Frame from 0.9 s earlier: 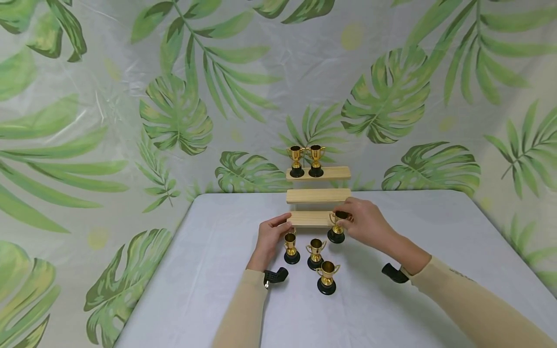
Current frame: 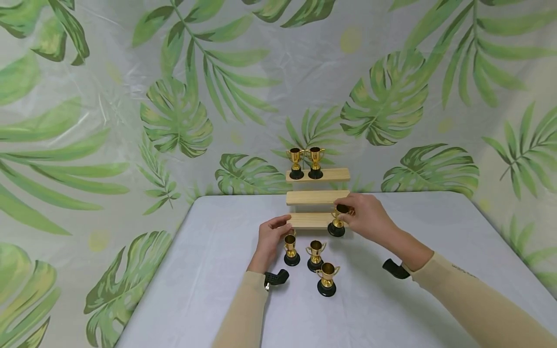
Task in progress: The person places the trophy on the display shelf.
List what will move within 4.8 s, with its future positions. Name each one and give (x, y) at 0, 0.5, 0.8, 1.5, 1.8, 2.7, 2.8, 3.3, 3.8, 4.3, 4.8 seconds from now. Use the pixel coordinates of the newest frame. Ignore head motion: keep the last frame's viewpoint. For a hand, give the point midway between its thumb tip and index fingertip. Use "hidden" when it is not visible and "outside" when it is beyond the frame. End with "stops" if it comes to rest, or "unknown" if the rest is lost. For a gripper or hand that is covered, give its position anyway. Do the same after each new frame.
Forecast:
small gold trophy with black base: (339, 221) (341, 216) (342, 210) (344, 198) (345, 190) (343, 173) (343, 171) (340, 162) (338, 156) (337, 156) (336, 162)
right hand: (338, 212) (342, 204) (344, 199) (347, 188) (349, 180) (346, 163) (346, 161) (342, 151) (339, 145) (338, 145) (336, 150)

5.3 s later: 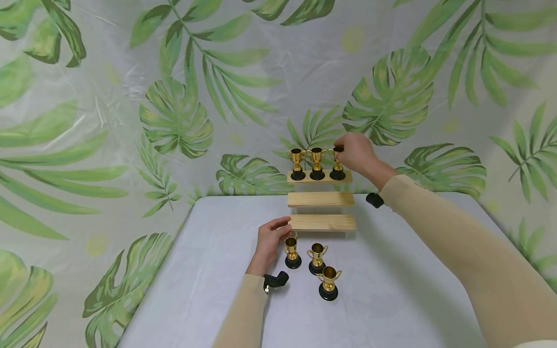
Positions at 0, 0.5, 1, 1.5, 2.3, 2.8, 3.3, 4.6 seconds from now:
right hand: (337, 152) (337, 151) (338, 149) (339, 147) (346, 157) (344, 167) (346, 179) (345, 237)

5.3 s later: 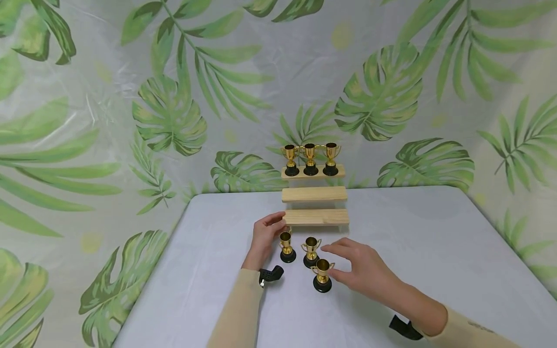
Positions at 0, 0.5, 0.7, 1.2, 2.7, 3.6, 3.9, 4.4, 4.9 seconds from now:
small gold trophy with black base: (322, 276) (323, 276) (322, 275) (323, 276) (332, 270) (340, 255) (340, 248) (340, 233) (335, 220)
right hand: (326, 260) (321, 266) (320, 267) (320, 268) (331, 262) (339, 246) (340, 239) (341, 225) (335, 212)

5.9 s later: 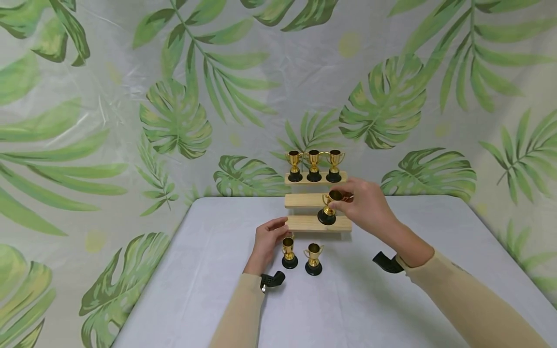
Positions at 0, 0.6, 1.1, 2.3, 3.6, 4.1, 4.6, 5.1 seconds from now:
small gold trophy with black base: (330, 208) (325, 198) (318, 190) (304, 182) (305, 189) stops
right hand: (332, 199) (326, 188) (320, 180) (305, 172) (303, 179) stops

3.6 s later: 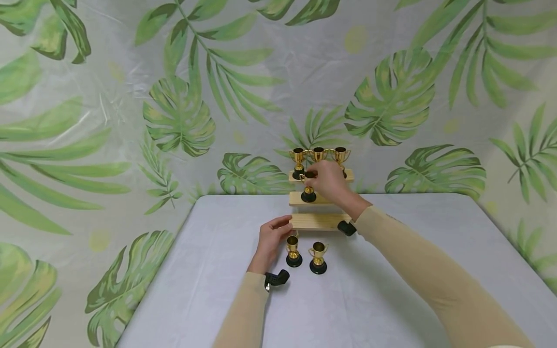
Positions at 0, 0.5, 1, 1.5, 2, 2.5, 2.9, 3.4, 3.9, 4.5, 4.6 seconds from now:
right hand: (308, 177) (307, 175) (307, 175) (310, 176) (316, 172) (321, 177) (324, 189) (324, 207) (321, 225) (316, 244) (316, 246)

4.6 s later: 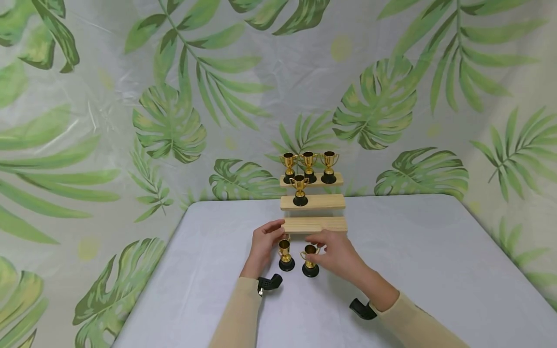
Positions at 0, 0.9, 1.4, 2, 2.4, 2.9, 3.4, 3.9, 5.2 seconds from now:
small gold trophy with black base: (310, 261) (311, 261) (310, 262) (311, 262) (311, 262) (311, 262) (313, 262) (317, 258) (326, 241)
right hand: (307, 248) (308, 252) (308, 253) (309, 253) (309, 253) (308, 253) (309, 252) (314, 248) (324, 230)

